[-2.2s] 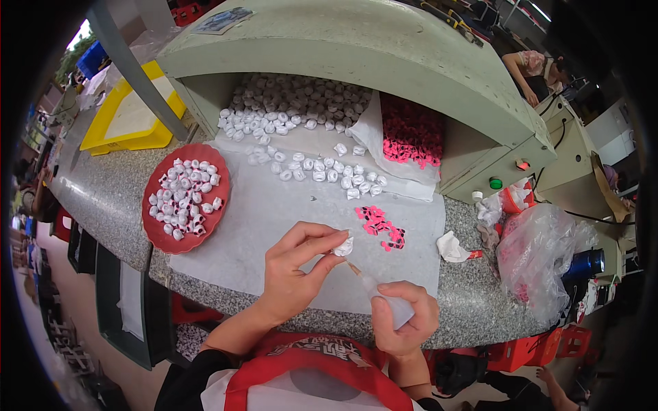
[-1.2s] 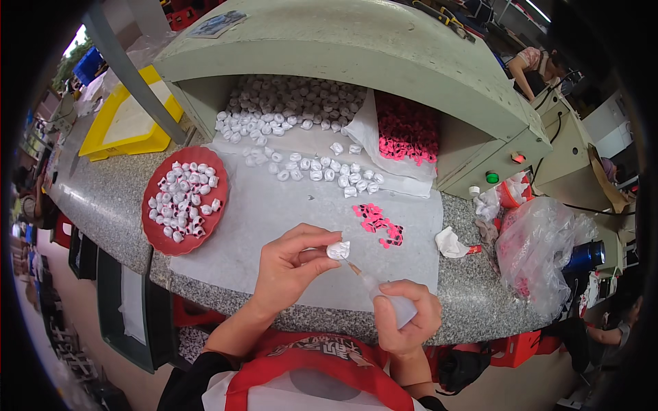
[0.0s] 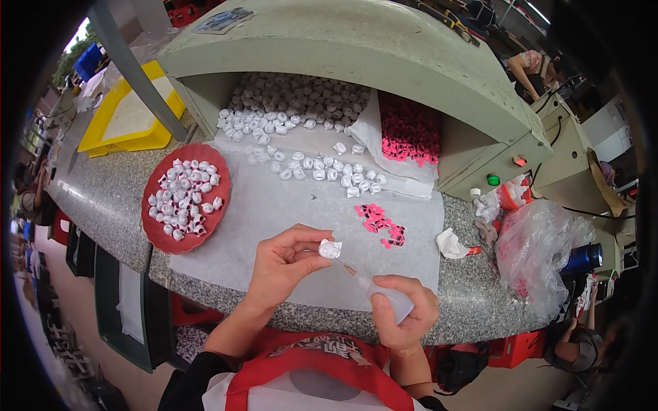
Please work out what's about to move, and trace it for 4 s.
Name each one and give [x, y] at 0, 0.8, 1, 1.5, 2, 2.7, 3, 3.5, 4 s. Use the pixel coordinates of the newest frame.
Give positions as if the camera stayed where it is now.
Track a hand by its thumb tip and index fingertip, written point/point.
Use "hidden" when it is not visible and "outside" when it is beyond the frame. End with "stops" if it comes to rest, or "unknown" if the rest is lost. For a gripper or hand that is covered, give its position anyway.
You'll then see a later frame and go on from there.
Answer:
translucent glue squeeze bottle: [390, 300] [370, 219] [372, 218] [407, 231] [385, 266] [382, 275] [379, 269] [390, 276] [363, 264]
small white plastic toy head: [330, 249] [320, 243] [317, 241] [322, 241] [338, 252] [342, 262] [340, 256] [349, 275] [329, 264]
left hand: [327, 262]/[328, 234] [318, 255]/[317, 228] [317, 254]/[316, 228] [321, 255]/[320, 229] [333, 264]/[338, 241] [337, 272]/[344, 255] [335, 265]/[341, 247] [341, 285]/[344, 264] [323, 270]/[326, 254]
right hand: [376, 295]/[382, 279] [364, 222]/[371, 212] [368, 222]/[374, 214] [388, 224]/[388, 220] [353, 261]/[358, 257] [349, 271]/[354, 262] [346, 267]/[355, 254] [353, 281]/[359, 268] [332, 264]/[336, 256]

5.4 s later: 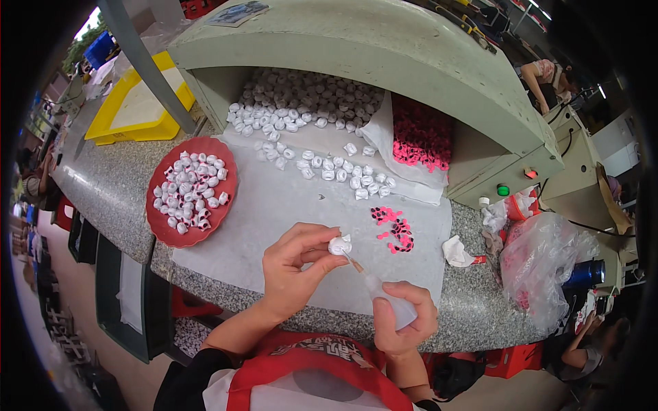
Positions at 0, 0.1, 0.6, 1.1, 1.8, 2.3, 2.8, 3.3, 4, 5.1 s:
translucent glue squeeze bottle: [392, 305] [392, 304] [390, 308] [390, 311] [394, 315] [401, 221] [401, 233] [389, 265] [384, 279] [353, 251]
small white plastic toy head: [340, 246] [341, 246] [340, 248] [337, 252] [335, 252] [335, 254] [336, 248] [343, 251] [346, 261] [316, 246]
small pink and black plastic insert: hidden hidden hidden hidden hidden hidden [381, 223] [346, 258] [348, 267] hidden
left hand: [338, 259]/[335, 232] [339, 260]/[336, 232] [333, 259]/[336, 235] [333, 264]/[336, 236] [331, 267]/[332, 237] [331, 264]/[334, 238] [333, 259]/[334, 233] [337, 263]/[341, 238] [339, 268]/[347, 251] [309, 252]/[311, 236]
right hand: [377, 296]/[390, 282] [376, 294]/[388, 282] [375, 295]/[383, 287] [376, 298]/[385, 291] [378, 304]/[386, 297] [389, 224]/[394, 215] [388, 228]/[391, 224] [356, 262]/[362, 256] [352, 271]/[359, 257] [324, 251]/[330, 244]

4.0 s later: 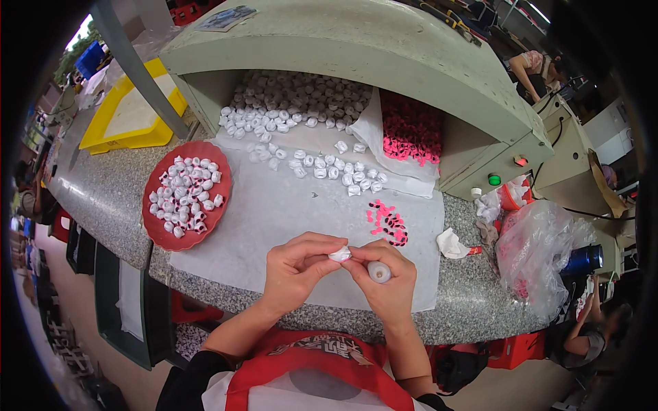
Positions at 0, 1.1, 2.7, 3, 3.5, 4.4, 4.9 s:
translucent glue squeeze bottle: [379, 271] [348, 246] [388, 297] [393, 301] [397, 302] [385, 220] [383, 262]
small white plastic toy head: [340, 254] [312, 242] hidden hidden hidden hidden hidden
small white plastic toy head: [299, 172] [299, 172] [337, 243] [334, 243] [334, 246] [332, 245] [339, 244]
left hand: [334, 263]/[341, 246] [304, 249]/[305, 233] [334, 256]/[335, 232] [329, 256]/[332, 234] [328, 261]/[328, 233] [326, 255]/[328, 231] [332, 254]/[338, 231]
right hand: [347, 265]/[353, 251] [319, 247]/[324, 240] [372, 286]/[383, 276] [375, 288]/[383, 280] [380, 288]/[389, 282] [381, 219]/[384, 210] [352, 257]/[356, 251]

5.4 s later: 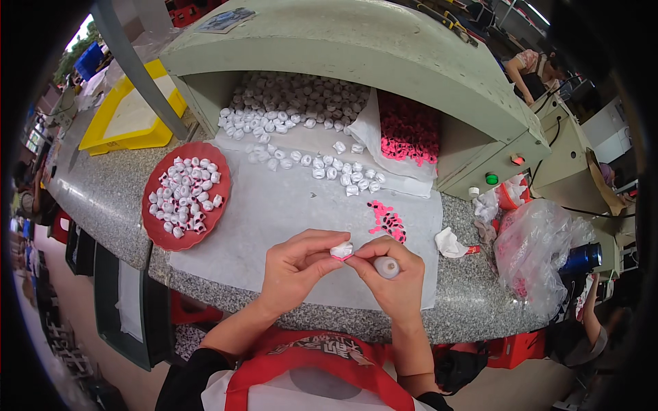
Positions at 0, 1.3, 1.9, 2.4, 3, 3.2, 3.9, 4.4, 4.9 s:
translucent glue squeeze bottle: [387, 267] [382, 270] [374, 270] [382, 270] [387, 259] [379, 268] [366, 259] [361, 255] [365, 261]
small white plastic toy head: [341, 250] [342, 263] [336, 258] [345, 251] [342, 246] [345, 253] [331, 250] [323, 248] [328, 251]
small pink and black plastic insert: [340, 258] [340, 257] [344, 258] [348, 258] [342, 248] [347, 249] hidden hidden [332, 243]
left hand: [335, 261]/[342, 239] [336, 274]/[336, 251] [330, 267]/[331, 248] [336, 261]/[342, 240] [332, 249]/[341, 234] [333, 251]/[339, 236] [322, 259]/[326, 241] [317, 257]/[319, 239] [320, 260]/[319, 244]
right hand: [351, 260]/[361, 254] [346, 271]/[350, 255] [340, 263]/[343, 249] [348, 264]/[351, 242] [354, 254]/[355, 233] [351, 260]/[355, 241] [331, 256]/[335, 246] [328, 251]/[332, 241] [330, 257]/[338, 241]

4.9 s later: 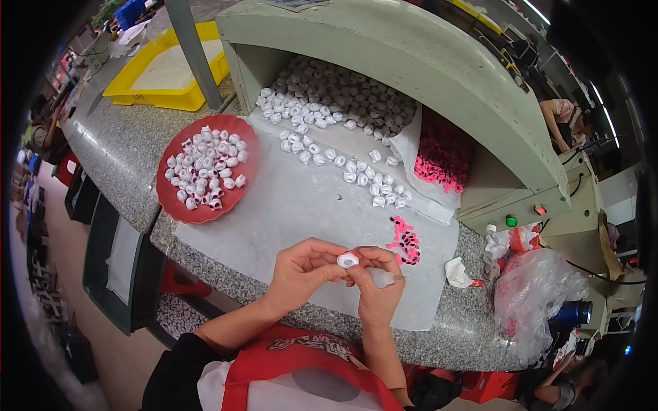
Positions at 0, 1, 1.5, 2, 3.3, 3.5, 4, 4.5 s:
translucent glue squeeze bottle: [381, 277] [340, 273] [334, 255] [362, 250] [404, 270] [408, 278] [395, 286] [416, 303]
small white plastic toy head: [347, 260] [306, 241] [284, 231] hidden hidden hidden hidden hidden
small white plastic toy head: hidden hidden hidden hidden hidden hidden [341, 282] [379, 273]
small pink and black plastic insert: [353, 253] [304, 235] [279, 225] hidden hidden hidden hidden hidden
left hand: [337, 267]/[340, 251] [244, 187]/[242, 177] [268, 231]/[289, 211] [246, 170]/[244, 152] [327, 308]/[331, 297] [320, 304]/[322, 295] [335, 290]/[350, 275] [371, 280]/[382, 258]
right hand: [348, 266]/[359, 252] [319, 264]/[320, 254] [306, 243]/[304, 222] [334, 248]/[340, 229] [407, 268]/[408, 259] [408, 275]/[410, 265] [395, 281]/[397, 276] [414, 299]/[420, 288]

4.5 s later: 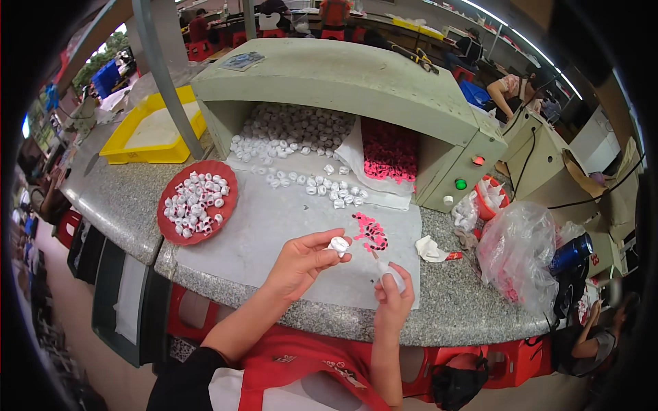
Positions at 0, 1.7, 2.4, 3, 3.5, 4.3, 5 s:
translucent glue squeeze bottle: [391, 277] [366, 269] [368, 266] [371, 268] [386, 249] [364, 253] [362, 262]
small white plastic toy head: [338, 245] [322, 233] [319, 231] [318, 233] [316, 234] [326, 244] [329, 249]
left hand: [332, 251]/[339, 233] [320, 242]/[319, 222] [317, 239]/[316, 220] [316, 243]/[316, 223] [316, 247]/[316, 226] [322, 253]/[326, 235] [323, 257]/[330, 241]
right hand: [386, 273]/[391, 264] [350, 266]/[362, 252] [352, 261]/[360, 250] [355, 261]/[363, 251] [375, 249]/[378, 241] [336, 253]/[340, 250] [335, 258]/[338, 247]

